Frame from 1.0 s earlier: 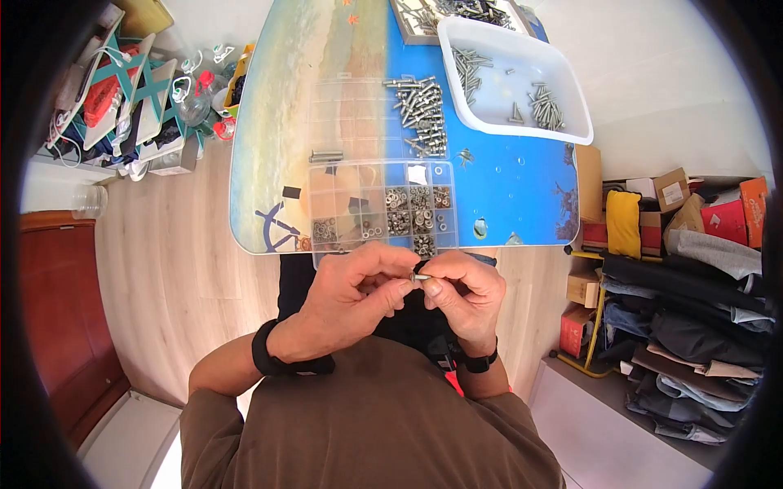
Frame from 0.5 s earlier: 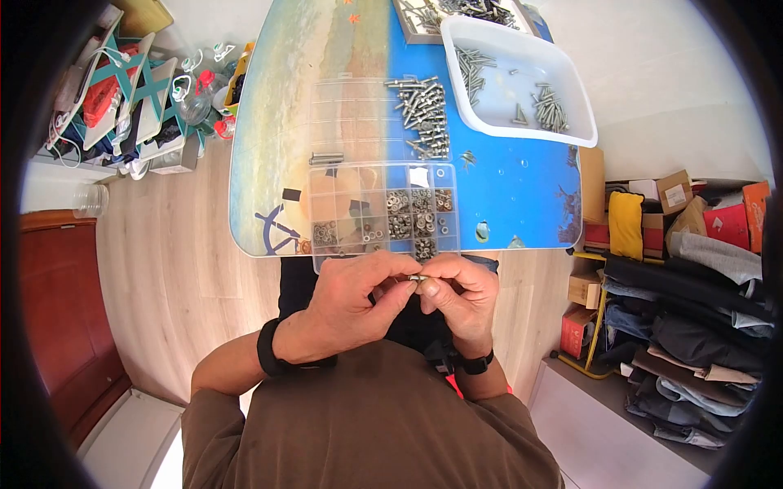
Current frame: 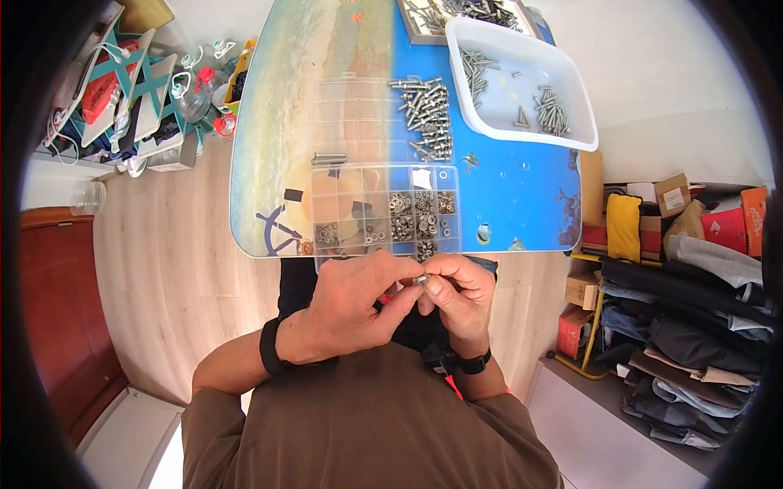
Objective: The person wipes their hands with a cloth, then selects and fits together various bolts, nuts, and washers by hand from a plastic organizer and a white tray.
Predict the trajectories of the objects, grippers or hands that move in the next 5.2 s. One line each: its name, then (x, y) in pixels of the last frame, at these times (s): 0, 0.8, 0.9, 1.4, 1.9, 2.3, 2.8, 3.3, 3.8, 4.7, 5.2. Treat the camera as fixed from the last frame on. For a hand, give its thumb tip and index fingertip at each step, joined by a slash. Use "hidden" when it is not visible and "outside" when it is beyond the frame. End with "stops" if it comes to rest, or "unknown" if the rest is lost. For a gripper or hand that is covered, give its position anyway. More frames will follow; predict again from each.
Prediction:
small silver bolt: (420, 280) (409, 281) (410, 280) (346, 228) (325, 204) (366, 154) (480, 90) (515, 89) (507, 76) (492, 54) hidden
small metal nut: (427, 279) (417, 278) (416, 278) (431, 228) (427, 227) hidden hidden hidden hidden hidden hidden
left hand: (412, 285)/(418, 272) (399, 290)/(409, 279) (394, 284)/(402, 274) (341, 237)/(343, 227) (321, 208)/(321, 204) (359, 144)/(360, 140) (476, 96)/(479, 92) (516, 98)/(512, 89) (527, 110)/(520, 101) (487, 56)/(485, 49) (562, 144)/(560, 136)
right hand: (427, 279)/(418, 272) (415, 288)/(404, 278) (416, 280)/(408, 269) (436, 232)/(435, 218) (432, 235)/(432, 219) (436, 234)/(438, 220) (438, 244)/(442, 225) (474, 269)/(477, 252) (502, 272)/(509, 261) (505, 249)/(510, 237) (559, 207)/(569, 186)

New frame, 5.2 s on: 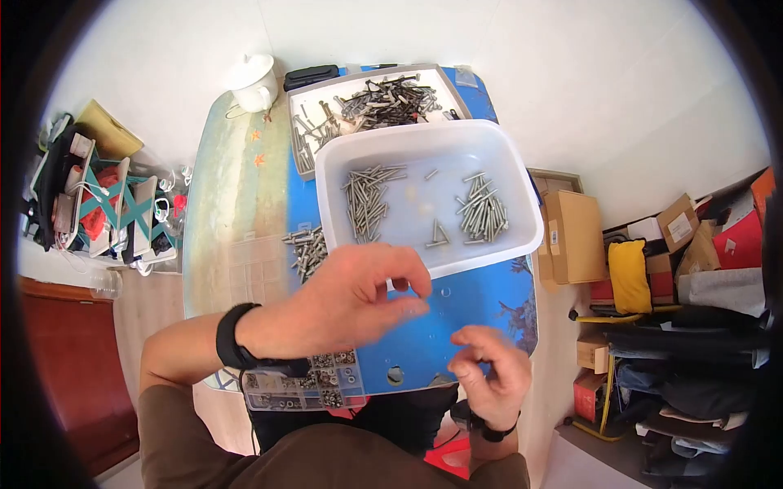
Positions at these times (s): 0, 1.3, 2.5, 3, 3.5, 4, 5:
left hand: (420, 305)/(417, 295) (224, 360)/(229, 362) (184, 320)/(189, 324) (185, 335)/(190, 338) (203, 394)/(209, 395) (225, 433)/(230, 434) (252, 411)/(255, 399)
right hand: (446, 362)/(458, 337) (507, 210)/(504, 203) (500, 209)/(496, 204) (464, 290)/(454, 279) (356, 394)/(349, 387) (358, 429)/(353, 422) (508, 217)/(509, 209)

